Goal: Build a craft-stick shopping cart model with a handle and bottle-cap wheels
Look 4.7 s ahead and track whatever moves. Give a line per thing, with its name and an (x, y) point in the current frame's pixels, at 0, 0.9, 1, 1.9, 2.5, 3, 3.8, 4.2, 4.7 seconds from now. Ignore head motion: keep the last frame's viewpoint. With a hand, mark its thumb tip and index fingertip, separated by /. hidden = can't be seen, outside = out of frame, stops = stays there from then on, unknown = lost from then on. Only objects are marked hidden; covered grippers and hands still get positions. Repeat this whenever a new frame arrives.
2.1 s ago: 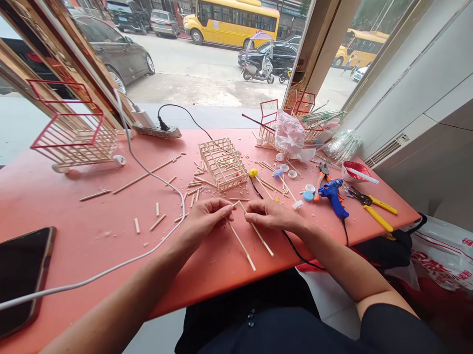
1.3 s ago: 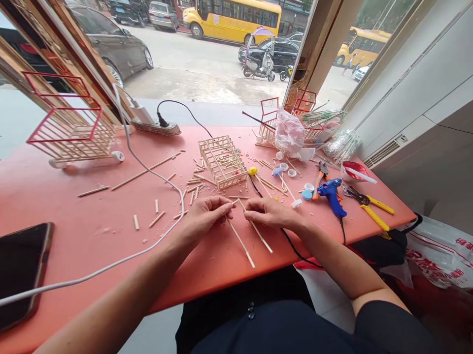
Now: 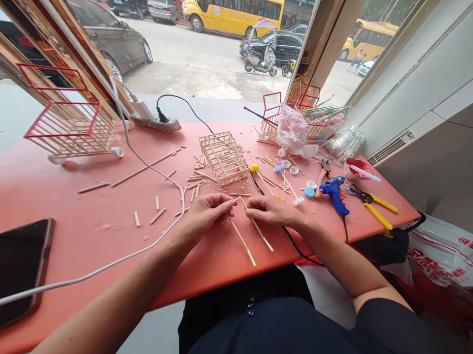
U-shaped wooden stick handle frame: (246, 221) (245, 220) (244, 220) (238, 216) stops
left hand: (243, 202)/(237, 207) (241, 202)/(234, 208) (239, 202)/(233, 206) (231, 195)/(227, 203) stops
right hand: (244, 213)/(253, 217) (242, 213)/(250, 217) (241, 213)/(249, 217) (236, 207)/(244, 213) stops

